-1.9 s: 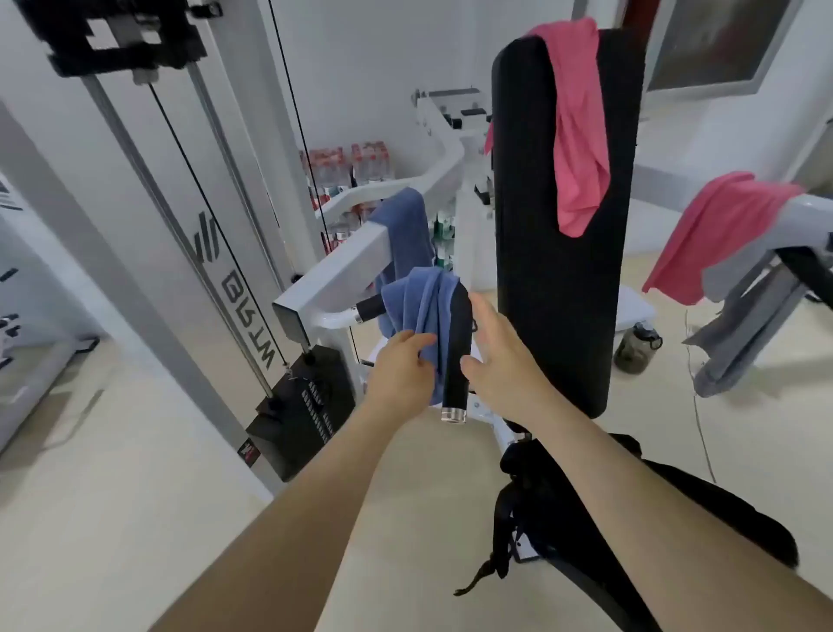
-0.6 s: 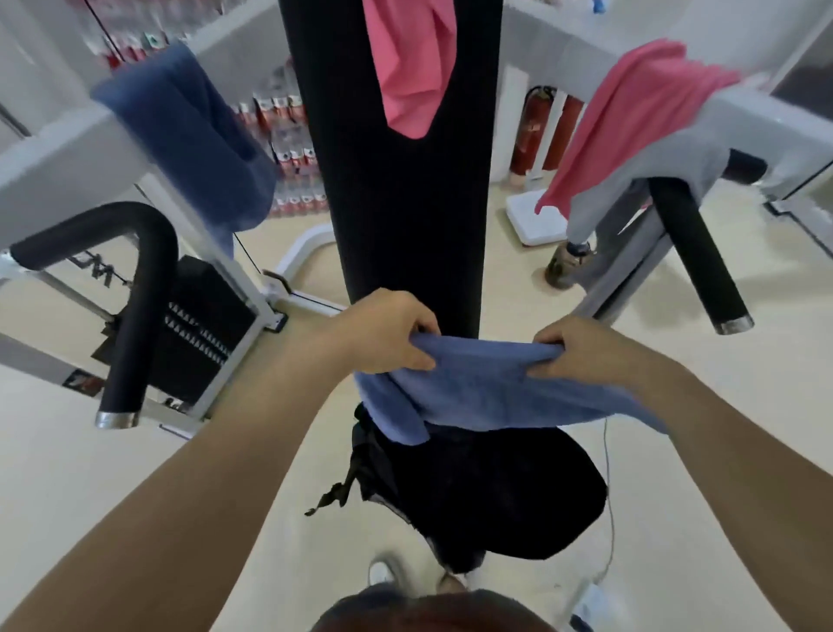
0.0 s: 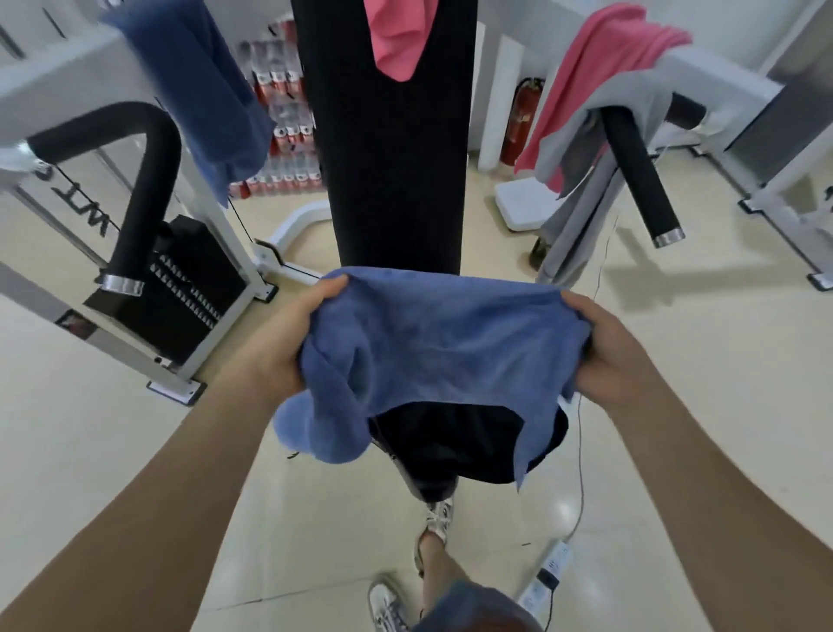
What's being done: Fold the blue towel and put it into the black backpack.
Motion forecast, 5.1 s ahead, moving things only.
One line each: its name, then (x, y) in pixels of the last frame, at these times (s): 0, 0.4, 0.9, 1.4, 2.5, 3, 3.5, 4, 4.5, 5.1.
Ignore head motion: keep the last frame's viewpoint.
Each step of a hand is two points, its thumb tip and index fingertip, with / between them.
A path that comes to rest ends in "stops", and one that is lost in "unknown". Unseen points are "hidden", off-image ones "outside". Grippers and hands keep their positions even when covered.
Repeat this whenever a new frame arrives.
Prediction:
light blue towel: (442, 349) (485, 392) (609, 364) (679, 355) (463, 202) (366, 136) (390, 142) (407, 187) (370, 181) (383, 216)
left hand: (351, 277)/(365, 292) (464, 292)/(491, 260) (655, 358)/(613, 356) (695, 373)/(658, 366) (457, 97)/(457, 100) (345, 21)/(360, 41) (366, 43)/(379, 67) (342, 260)/(319, 264) (279, 234)/(269, 247) (275, 206)/(277, 206)
right hand: (552, 290)/(523, 296) (483, 328)/(471, 257) (613, 272)/(589, 256) (659, 256)/(655, 226) (458, 121)/(425, 89) (380, 85)/(338, 41) (372, 54)/(354, 53) (427, 43)/(417, 45) (434, 110)/(427, 116) (449, 101)/(445, 112)

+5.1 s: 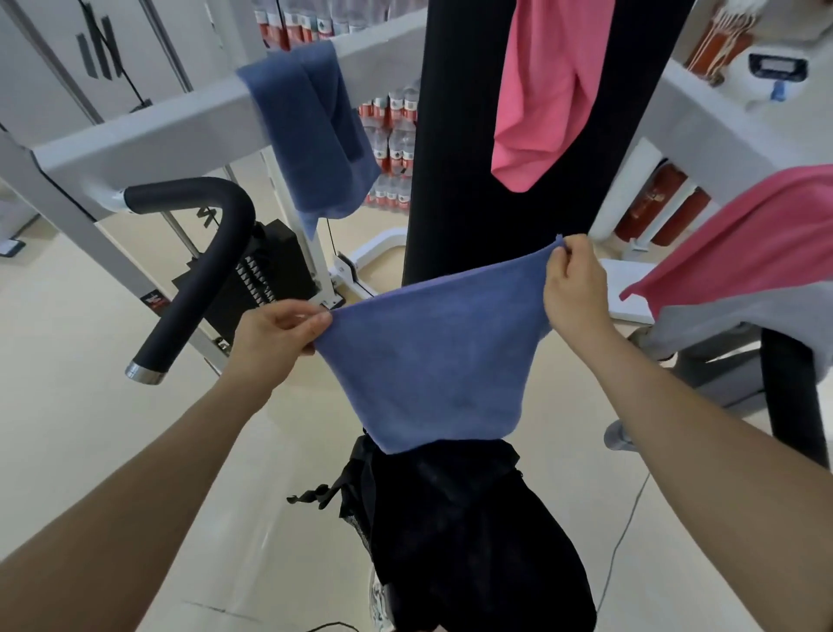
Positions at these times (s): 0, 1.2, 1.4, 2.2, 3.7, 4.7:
light blue towel: (440, 354) (445, 496) (445, 513) outside outside (494, 247)
left hand: (327, 314)/(329, 314) (349, 499)/(344, 500) (340, 516)/(349, 494) outside (504, 589)/(505, 589) (472, 134)/(477, 123)
right hand: (561, 244)/(553, 250) (534, 549)/(540, 557) (555, 555)/(557, 549) (608, 598)/(602, 557) (673, 578)/(654, 594) (576, 226)/(619, 230)

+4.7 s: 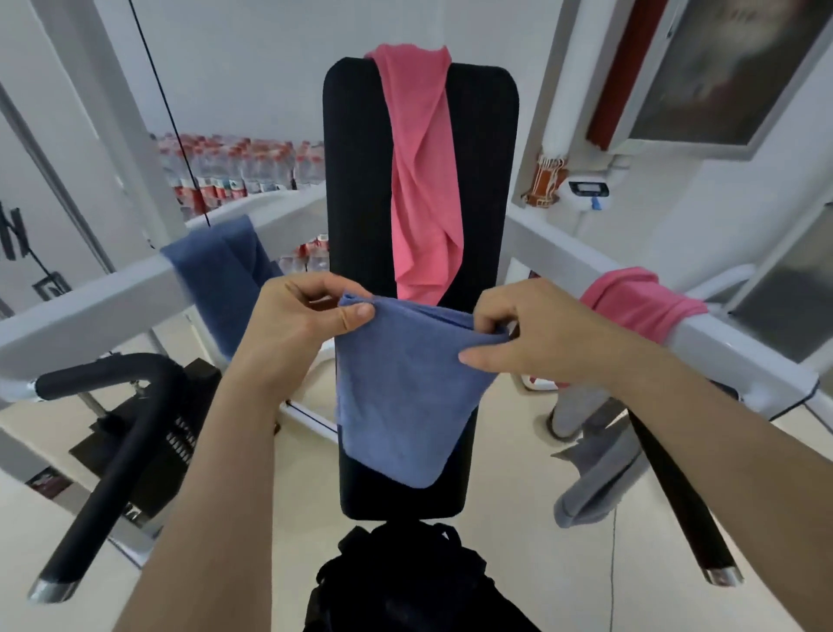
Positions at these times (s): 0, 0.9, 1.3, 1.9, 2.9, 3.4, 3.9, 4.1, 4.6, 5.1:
light blue towel: (406, 384) (410, 325) (354, 343) (372, 367) (381, 356) (389, 374) (393, 392) (396, 395) (396, 374) (382, 405)
left hand: (373, 307)/(376, 299) (399, 260)/(392, 267) (376, 167)/(392, 182) (279, 283)/(310, 281) (290, 315)/(302, 280) (384, 335)/(382, 294) (394, 342)/(394, 323) (395, 335)/(394, 320) (361, 404)/(342, 392) (379, 354)/(375, 349)
right hand: (464, 356)/(493, 356) (402, 256)/(409, 206) (388, 382)/(370, 374) (468, 359)/(459, 359) (440, 321)/(449, 314) (385, 331)/(378, 316) (386, 338)/(368, 325) (396, 340)/(371, 342) (412, 321)/(400, 312) (364, 335)/(359, 325)

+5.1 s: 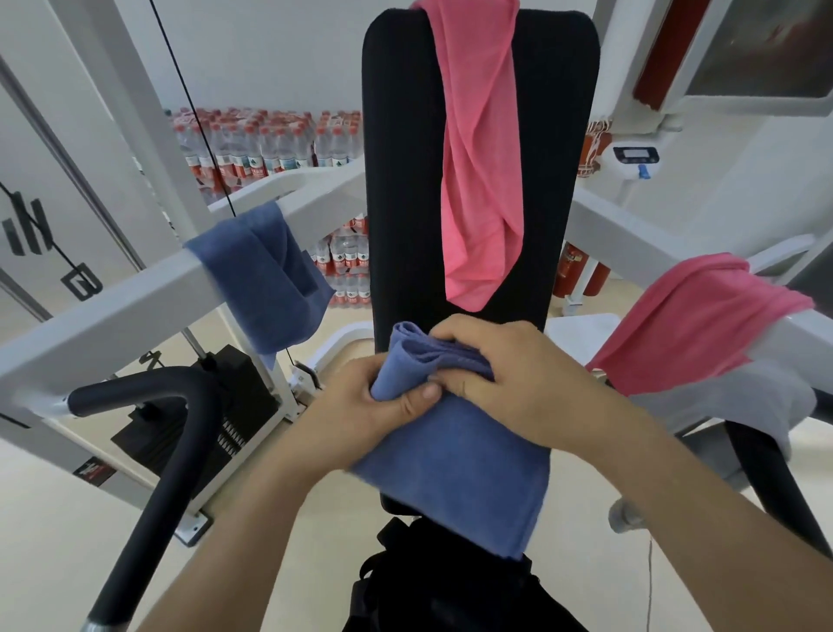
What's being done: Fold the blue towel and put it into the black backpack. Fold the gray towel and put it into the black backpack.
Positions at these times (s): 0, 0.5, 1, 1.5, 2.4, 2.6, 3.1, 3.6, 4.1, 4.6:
light blue towel: (456, 446) (448, 412) (438, 437) (514, 569) (486, 621) outside (503, 581) (495, 599) (503, 624) (512, 618)
black backpack: (456, 589) (456, 589) (456, 589) (456, 589) outside outside outside outside outside (451, 602)
left hand: (451, 385)/(440, 373) (391, 337)/(408, 321) (379, 386)/(368, 359) (471, 604)/(493, 552) (437, 598)/(427, 603) (436, 601)/(429, 607) (433, 594)/(430, 597) (445, 607)/(440, 587) outside/(448, 627) (642, 532)/(666, 517)
right hand: (431, 361)/(421, 346) (495, 327)/(463, 356) (470, 413)/(485, 328) (565, 614)/(563, 505) outside/(498, 619) outside/(505, 615) outside/(473, 583) outside/(510, 588) outside/(527, 605) outside/(755, 595)

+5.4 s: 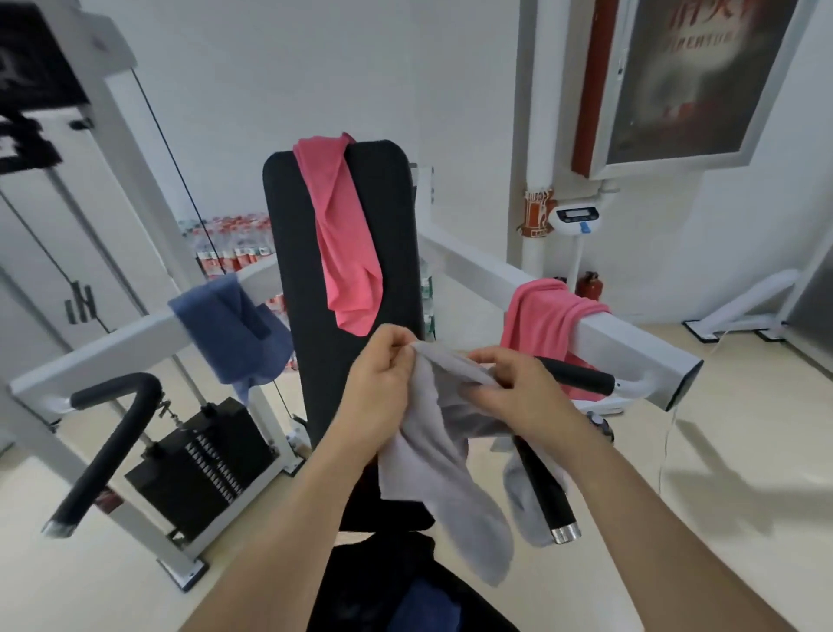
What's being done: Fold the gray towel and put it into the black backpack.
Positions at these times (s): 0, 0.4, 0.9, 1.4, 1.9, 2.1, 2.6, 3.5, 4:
gray towel: (445, 437) (313, 450) (224, 475) (248, 414) (240, 451) (253, 429) (244, 461) (231, 444) (204, 492)
left hand: (406, 349)/(423, 352) (226, 435)/(248, 447) (129, 360)/(104, 368) (22, 350)/outside (88, 383)/(111, 336) (99, 382)/(113, 371) (12, 412)/(47, 386) (1, 441)/(4, 437) (105, 399)/(97, 386)
right hand: (465, 394)/(458, 366) (286, 373)/(260, 371) (175, 405)/(181, 385) (267, 347)/(275, 347) (99, 372)/(107, 337) (162, 342)/(158, 332) (119, 381)/(129, 350) (152, 370)/(154, 367) (98, 368)/(92, 373)

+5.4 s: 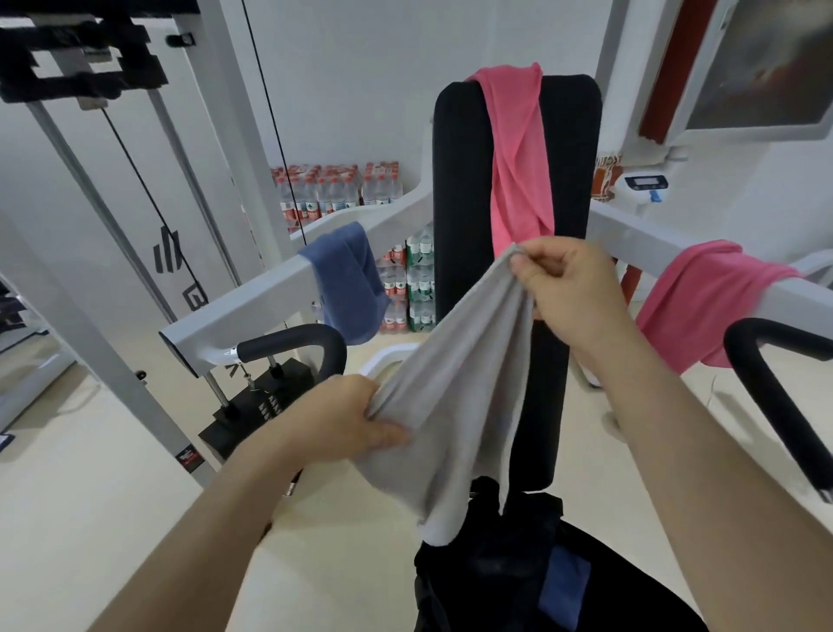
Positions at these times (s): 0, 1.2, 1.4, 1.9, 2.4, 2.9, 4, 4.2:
gray towel: (456, 397) (439, 413) (439, 392) (485, 407) (476, 451) (499, 419) (451, 405) (437, 397)
left hand: (415, 433)/(385, 431) (301, 341)/(292, 337) (317, 373)/(322, 377) (392, 392)/(402, 386) (512, 329)/(503, 320) (450, 419)/(417, 401) (444, 327)/(424, 328) (444, 305)/(411, 323)
right hand: (510, 259)/(496, 248) (562, 297)/(548, 297) (559, 303)/(540, 309) (564, 296)/(550, 299) (497, 298)/(472, 304) (487, 325)/(481, 297) (425, 319)/(433, 304) (436, 294)/(444, 287)

